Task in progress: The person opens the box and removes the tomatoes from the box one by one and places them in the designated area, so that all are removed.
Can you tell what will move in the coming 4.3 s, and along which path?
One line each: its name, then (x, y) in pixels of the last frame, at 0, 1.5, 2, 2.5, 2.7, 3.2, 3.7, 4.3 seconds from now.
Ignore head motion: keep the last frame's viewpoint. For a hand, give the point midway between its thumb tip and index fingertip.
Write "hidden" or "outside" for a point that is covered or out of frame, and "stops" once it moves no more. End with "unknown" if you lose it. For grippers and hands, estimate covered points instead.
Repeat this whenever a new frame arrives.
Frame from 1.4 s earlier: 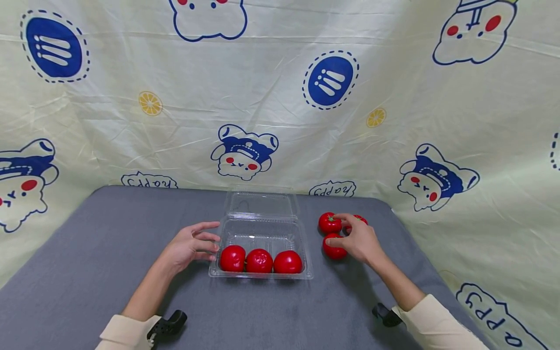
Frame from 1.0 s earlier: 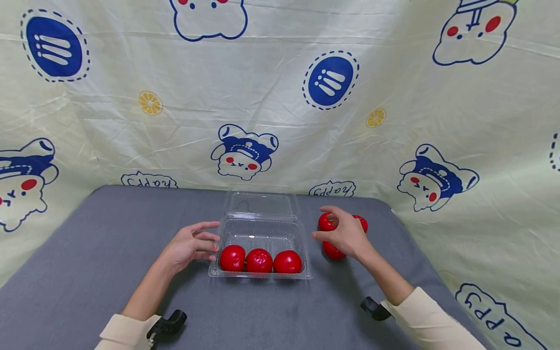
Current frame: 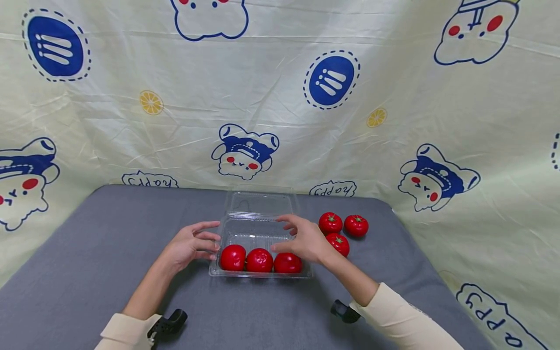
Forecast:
right hand: (284, 233) (246, 251) (242, 252) stops

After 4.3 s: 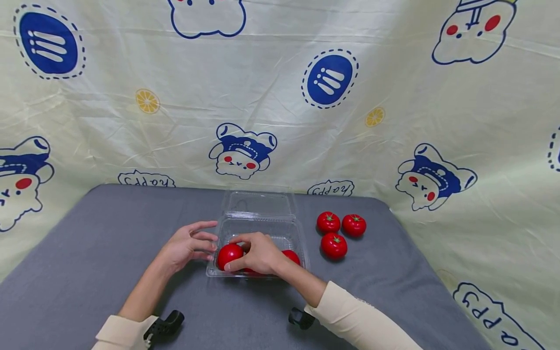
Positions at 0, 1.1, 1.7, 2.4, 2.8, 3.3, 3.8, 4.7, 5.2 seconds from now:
red tomato: (230, 257) (238, 240) (253, 230) (268, 228) (277, 228) (289, 225) (297, 223) (310, 223) (318, 225)
right hand: (239, 252) (248, 235) (261, 226) (275, 224) (288, 224) (298, 221) (305, 218) (316, 217) (325, 221)

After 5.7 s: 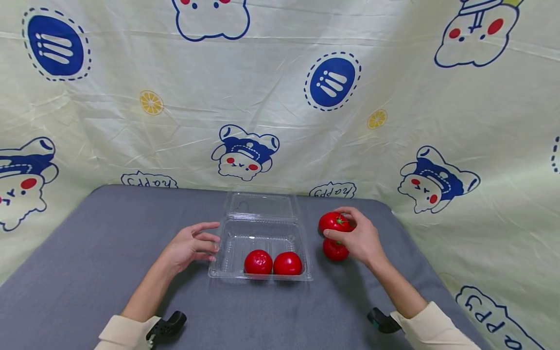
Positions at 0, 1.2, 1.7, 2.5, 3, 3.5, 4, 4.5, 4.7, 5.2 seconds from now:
red tomato: (333, 225) (361, 232) (365, 240) (365, 248) stops
right hand: (341, 221) (365, 227) (369, 236) (370, 243) stops

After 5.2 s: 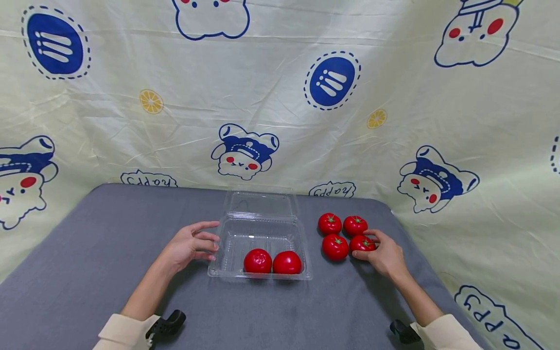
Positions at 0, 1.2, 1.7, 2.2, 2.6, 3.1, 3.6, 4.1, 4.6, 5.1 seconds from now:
right hand: (367, 241) (347, 225) (336, 228) (333, 230) (333, 230) (332, 229) (323, 226) (304, 229) (283, 237) (271, 242)

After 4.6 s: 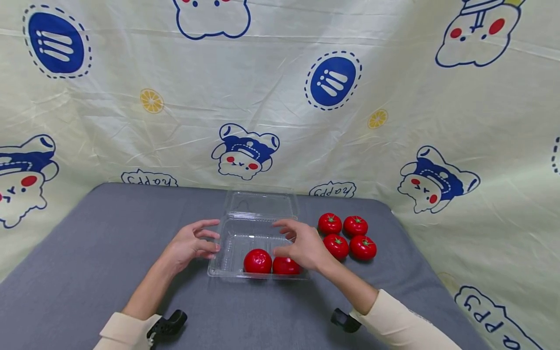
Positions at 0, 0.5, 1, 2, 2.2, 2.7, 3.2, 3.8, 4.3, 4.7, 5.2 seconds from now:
right hand: (283, 237) (272, 242) (268, 249) (268, 258) (268, 259) (267, 261) (267, 262) (267, 259) stops

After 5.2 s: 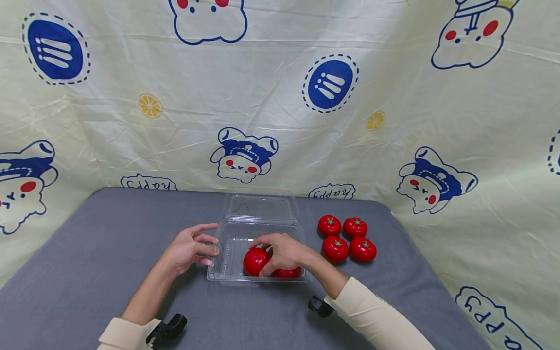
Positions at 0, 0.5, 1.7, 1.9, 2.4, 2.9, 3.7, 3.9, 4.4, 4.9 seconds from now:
red tomato: (256, 262) (256, 262) (260, 249) (262, 246) (268, 243) (275, 240) (287, 238) (291, 238) (304, 236) (310, 233)
right hand: (267, 260) (266, 260) (268, 249) (271, 246) (276, 241) (283, 239) (295, 236) (301, 235) (313, 233) (317, 230)

